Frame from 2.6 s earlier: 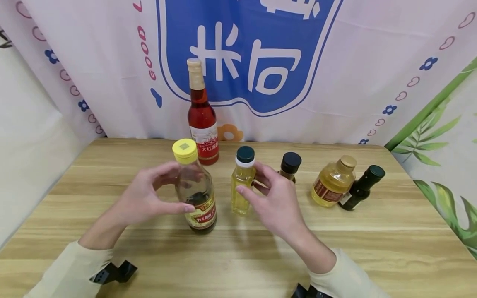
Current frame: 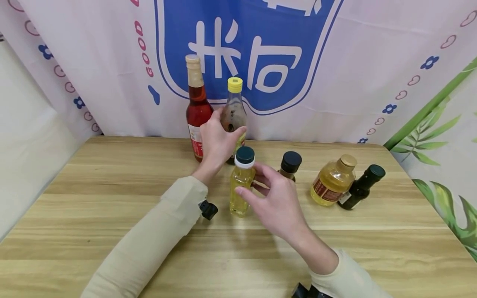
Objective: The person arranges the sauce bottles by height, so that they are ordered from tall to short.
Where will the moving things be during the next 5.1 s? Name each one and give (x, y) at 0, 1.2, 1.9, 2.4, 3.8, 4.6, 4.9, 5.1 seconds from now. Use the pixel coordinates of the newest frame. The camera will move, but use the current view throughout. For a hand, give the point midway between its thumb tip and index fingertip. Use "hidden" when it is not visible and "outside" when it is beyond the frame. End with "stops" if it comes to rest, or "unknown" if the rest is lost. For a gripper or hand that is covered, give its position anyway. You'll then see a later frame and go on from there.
slim clear bottle of pale oil with green cap: (242, 181) (242, 181) (242, 181) (242, 181) (257, 136) (264, 120) (262, 128) (263, 131)
right hand: (235, 177) (235, 177) (235, 177) (235, 177) (249, 130) (257, 111) (256, 120) (256, 122)

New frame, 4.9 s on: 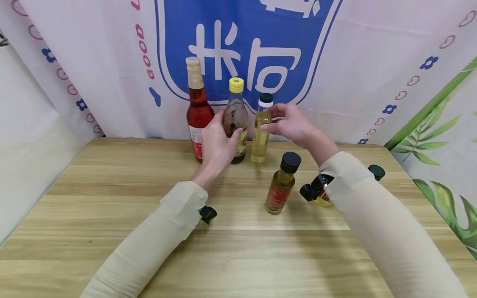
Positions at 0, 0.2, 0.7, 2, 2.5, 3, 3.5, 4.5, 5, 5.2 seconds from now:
left hand: (228, 119) (228, 119) (228, 119) (224, 118) (239, 133) (271, 166) (279, 175) stops
right hand: (256, 121) (256, 123) (256, 123) (255, 123) (255, 123) (255, 124) (255, 124) (267, 114) (316, 130) (343, 142)

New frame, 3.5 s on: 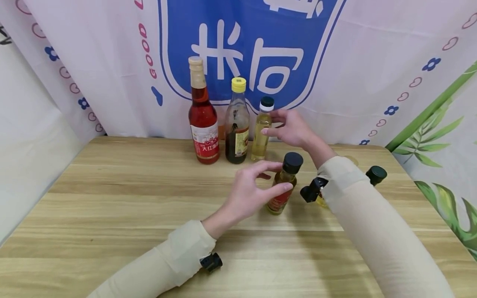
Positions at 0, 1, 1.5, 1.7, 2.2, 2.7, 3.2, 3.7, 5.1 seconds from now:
black-capped oil bottle with red label: (284, 184) (284, 182) (284, 183) (284, 182) (284, 183) (284, 183) (284, 183) (284, 183) (287, 149)
small dark green bottle: (374, 176) (374, 176) (374, 176) (374, 176) (374, 176) (362, 190) stops
left hand: (281, 175) (281, 176) (282, 176) (282, 176) (281, 178) (282, 178) (282, 178) (281, 181) (284, 145)
right hand: (256, 124) (269, 114) (318, 130) (345, 143) (370, 163) (362, 177) (355, 182) stops

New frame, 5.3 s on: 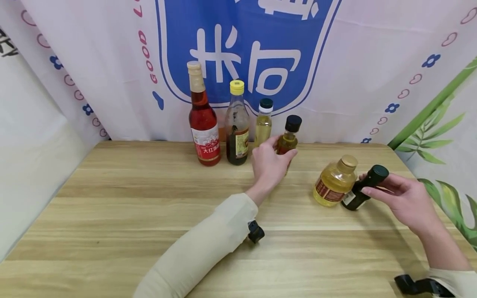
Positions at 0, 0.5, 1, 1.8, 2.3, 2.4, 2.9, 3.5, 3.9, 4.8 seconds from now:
black-capped oil bottle with red label: (287, 145) (285, 140) stops
left hand: (284, 142) (281, 138) (280, 135) (278, 133) (278, 133) (278, 133) (285, 132) (327, 160) (333, 173) (331, 176)

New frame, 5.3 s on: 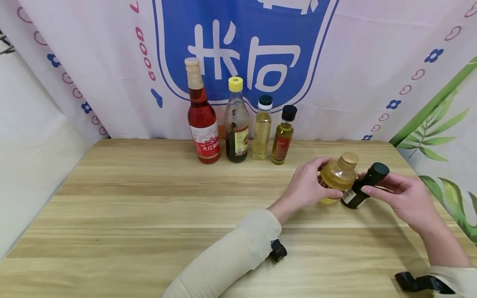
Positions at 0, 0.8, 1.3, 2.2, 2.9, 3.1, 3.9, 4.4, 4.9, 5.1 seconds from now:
squat oil bottle with gold cap: (337, 177) (332, 169) (318, 152) (312, 141) stops
small dark green bottle: (364, 185) (364, 185) (364, 185) (363, 186) (364, 185) (363, 185) (363, 185) (362, 185) (367, 172) (361, 162)
left hand: (330, 175) (327, 167) (313, 150) (303, 141) stops
right hand: (356, 181) (356, 181) (356, 180) (355, 182) (356, 182) (355, 182) (355, 181) (355, 180) (360, 166) (355, 157)

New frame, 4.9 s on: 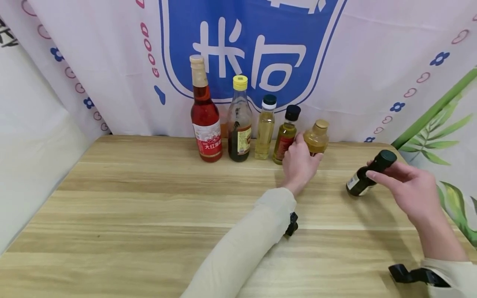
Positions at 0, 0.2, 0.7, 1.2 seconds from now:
small dark green bottle: (370, 174) (364, 164) (347, 152) (339, 149)
right hand: (363, 168) (358, 159) (340, 145) (332, 142)

